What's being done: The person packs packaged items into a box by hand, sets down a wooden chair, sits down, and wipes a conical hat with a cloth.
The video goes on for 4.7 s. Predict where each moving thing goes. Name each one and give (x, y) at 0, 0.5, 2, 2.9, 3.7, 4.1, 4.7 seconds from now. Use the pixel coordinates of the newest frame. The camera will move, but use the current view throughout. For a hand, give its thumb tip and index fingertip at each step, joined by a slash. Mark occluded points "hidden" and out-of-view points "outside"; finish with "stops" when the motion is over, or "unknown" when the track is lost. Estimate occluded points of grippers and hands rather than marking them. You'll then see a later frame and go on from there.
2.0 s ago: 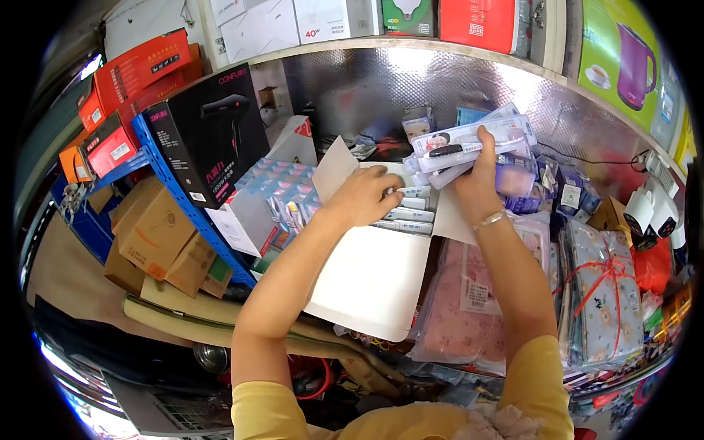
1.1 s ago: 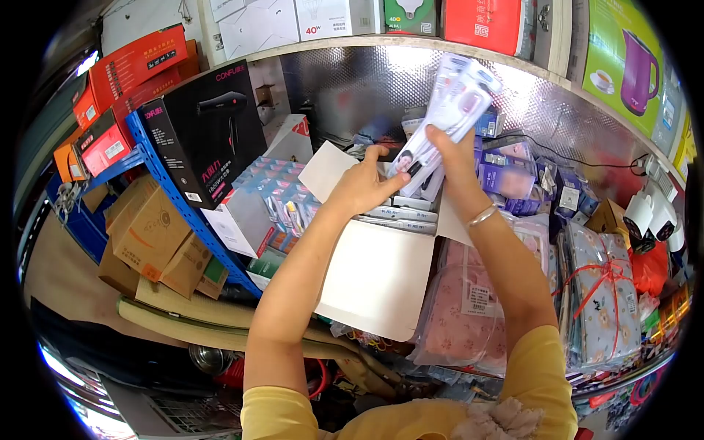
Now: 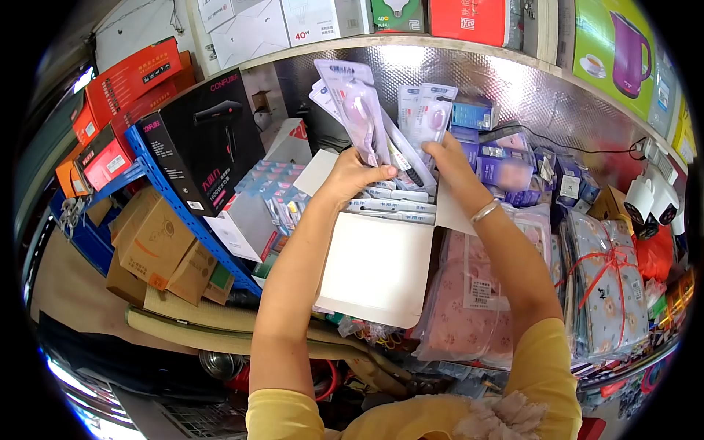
bunch of packaged toothbrushes: (361, 115) (361, 114) (374, 108) (355, 105) (356, 105) (415, 90) (374, 129)
left hand: (397, 172)/(390, 152) (396, 169)/(390, 155) (384, 153)/(385, 160) (370, 145)/(377, 149) (373, 145)/(375, 150) (387, 155)/(381, 146) (375, 163)/(372, 172)
right hand: (422, 147)/(416, 134) (420, 151)/(435, 110) (395, 127)/(407, 103) (379, 145)/(380, 137) (395, 166)/(394, 164) (397, 105)/(398, 105) (383, 164)/(387, 159)

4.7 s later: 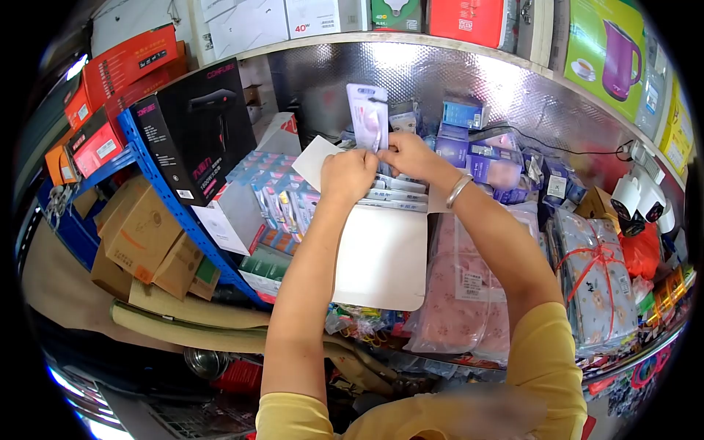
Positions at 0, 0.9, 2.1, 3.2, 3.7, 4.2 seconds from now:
left hand: (370, 154)/(366, 164) (365, 148)/(363, 150) (356, 170)/(340, 155) (362, 140)/(358, 143) (366, 144)/(359, 149) (363, 143)/(355, 150)
right hand: (378, 156)/(381, 151) (389, 155)/(381, 137) (451, 177)/(449, 146) (420, 157)/(419, 154) (416, 157)/(417, 159) (419, 155)/(421, 160)

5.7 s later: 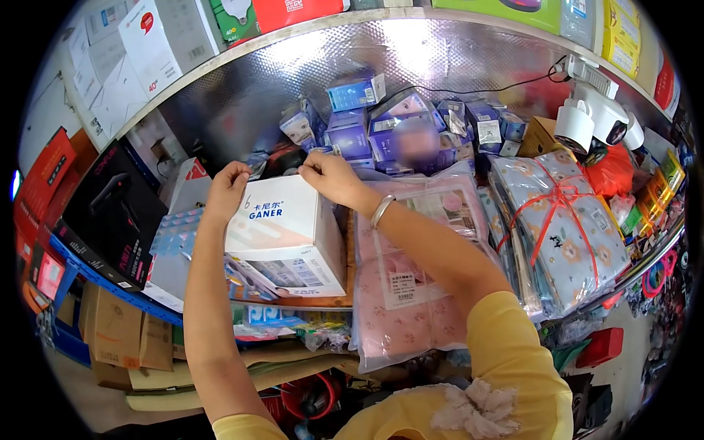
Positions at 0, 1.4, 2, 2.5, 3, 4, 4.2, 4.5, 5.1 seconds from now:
white GANER toothbrush box: (284, 234) (288, 232) (290, 233) (286, 233) (285, 235) (296, 236) (303, 240) stops
left hand: (247, 173)/(249, 175) (264, 176)/(263, 183) (269, 178)/(266, 184) (270, 182)/(278, 179) (276, 177)/(278, 187) (273, 174)/(267, 179) (265, 164)/(260, 157) (260, 224)/(255, 200) (472, 389)/(482, 375)
right hand: (301, 170)/(307, 169) (304, 169)/(310, 171) (303, 170)/(305, 171) (302, 170)/(304, 171) (302, 170)/(305, 171) (339, 168)/(339, 140) (516, 209)/(516, 161) (645, 340)/(638, 325) unknown

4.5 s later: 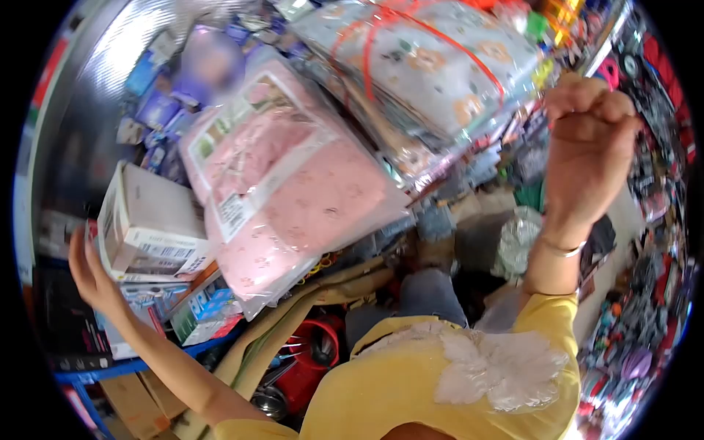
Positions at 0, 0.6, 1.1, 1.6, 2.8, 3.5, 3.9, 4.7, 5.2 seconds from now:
left hand: (88, 245)/(80, 229) (374, 295)/(383, 270) (454, 223)/(457, 218) (436, 206)/(440, 198) (437, 193)/(441, 181) (438, 196)/(440, 182) (454, 184)/(447, 179) (521, 157)/(516, 151) (538, 159)/(535, 157)
right hand: (637, 143)/(604, 111) (663, 266)/(658, 224) (671, 261)/(676, 217) (505, 243)/(513, 237) (507, 233)/(514, 234) (507, 232)/(515, 231) (513, 233)/(517, 232) (516, 232)/(519, 230) (504, 228)/(503, 230)

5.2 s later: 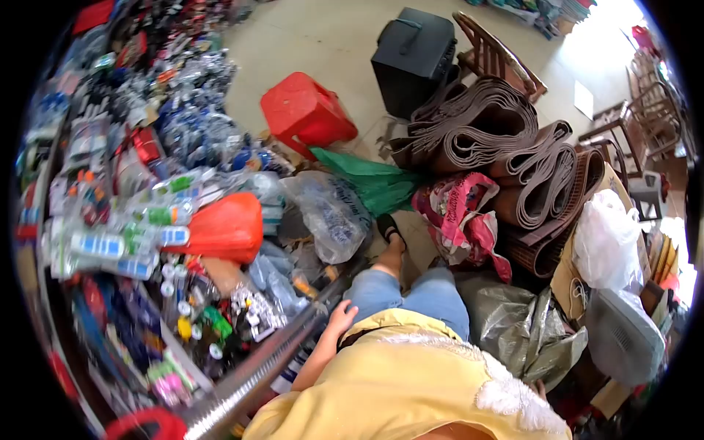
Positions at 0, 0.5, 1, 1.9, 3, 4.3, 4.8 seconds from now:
left hand: (356, 309)/(349, 301) (315, 253)/(315, 253) (258, 161)/(260, 162) (283, 11)/(282, 23) outside (586, 11)/(582, 13) (643, 62)/(640, 61)
right hand: (516, 400)/(517, 395) (498, 362)/(503, 362) (395, 88)/(397, 89) (355, 4)/(360, 5) outside (598, 29)/(596, 39) (611, 69)/(607, 72)

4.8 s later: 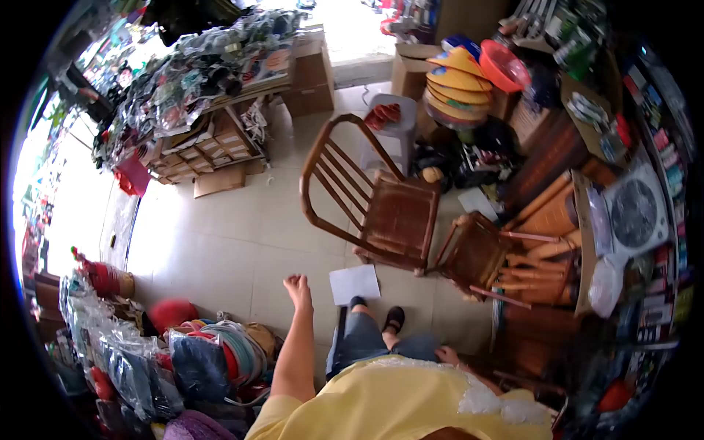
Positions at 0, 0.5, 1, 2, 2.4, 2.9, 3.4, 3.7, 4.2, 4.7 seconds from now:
tall wooden chair: (380, 203) (378, 202) (362, 180) stops
yellow conical hat: (459, 63) (459, 63) (459, 63) (459, 63) (459, 63) (456, 69) (448, 70) (420, 121) (405, 196) (409, 195)
left hand: (304, 276)/(294, 274) (310, 190)/(303, 195) (302, 170)/(296, 175) (350, 275)/(346, 278) (367, 239)/(364, 242) (425, 230)/(422, 234) (436, 206)/(432, 213) (424, 203)/(422, 208) (401, 236)/(402, 233) (417, 236)/(416, 232)
right hand: (433, 349)/(435, 348) (430, 309)/(432, 310) (436, 283)/(439, 283) (455, 189)/(454, 194) (463, 91)/(461, 94) (467, 70)/(465, 70) (470, 80)/(469, 79) (462, 128)/(455, 126) (449, 182)/(445, 185) (453, 192)/(450, 194)

